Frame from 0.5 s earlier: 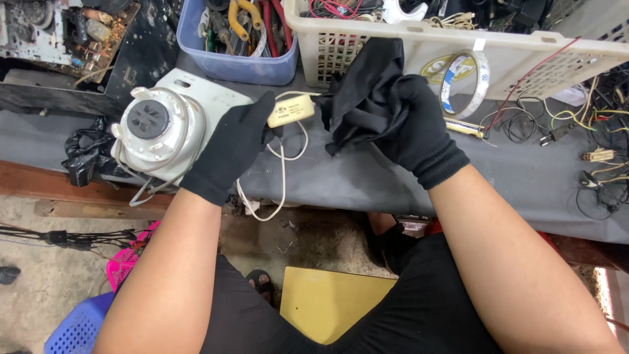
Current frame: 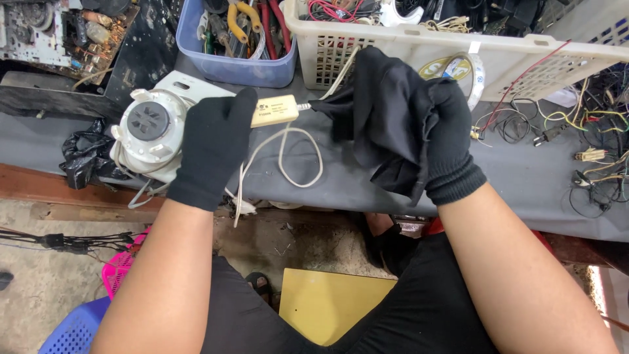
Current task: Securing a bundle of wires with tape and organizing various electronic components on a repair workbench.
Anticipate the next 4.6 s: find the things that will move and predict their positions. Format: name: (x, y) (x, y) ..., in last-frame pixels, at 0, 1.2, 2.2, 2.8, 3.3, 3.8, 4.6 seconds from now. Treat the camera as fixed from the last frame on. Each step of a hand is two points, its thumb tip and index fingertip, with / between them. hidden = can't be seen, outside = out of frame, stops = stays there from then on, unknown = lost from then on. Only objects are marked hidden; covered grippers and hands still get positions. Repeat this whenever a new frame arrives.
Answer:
black cloth: (385, 118) (335, 115) (339, 93) (338, 91) (331, 94) (332, 104) (343, 98)
white cable with cream adapter: (277, 114) (308, 121) (319, 148) (312, 147) (283, 124) (278, 116) (311, 145)
left hand: (250, 92)/(249, 127) (310, 104)/(308, 108) (320, 128)/(316, 133) (324, 157)/(323, 157) (315, 146)/(297, 163) (311, 156)/(316, 149) (322, 165)/(313, 185)
right hand: (412, 101)/(418, 104) (308, 124)/(301, 91) (342, 65)/(340, 72) (353, 47)/(349, 57) (348, 59)/(345, 69) (346, 74)/(348, 92) (358, 77)/(347, 70)

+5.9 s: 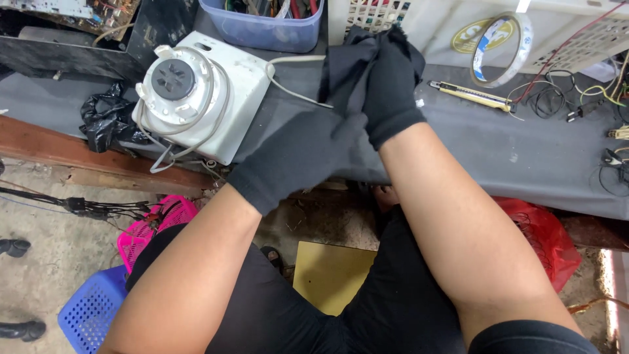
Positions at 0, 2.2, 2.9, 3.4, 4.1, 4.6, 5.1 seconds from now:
black cloth: (359, 69) (361, 66) (375, 68) (365, 69) (360, 65) (362, 66) (371, 69)
white cable with cream adapter: (313, 100) (370, 123) (369, 123) (356, 126) (338, 130) (366, 141) (326, 83)
left hand: (358, 147)/(350, 133) (379, 139)/(358, 164) (363, 134)/(340, 152) (344, 113)/(334, 143) (346, 130)/(323, 160) (381, 158)/(348, 189) (306, 107)/(324, 90)
right hand: (366, 39)/(381, 53) (398, 33)/(402, 45) (381, 36)/(385, 45) (374, 48)/(364, 56) (373, 29)/(366, 30) (373, 39)/(366, 42) (343, 82)/(348, 80)

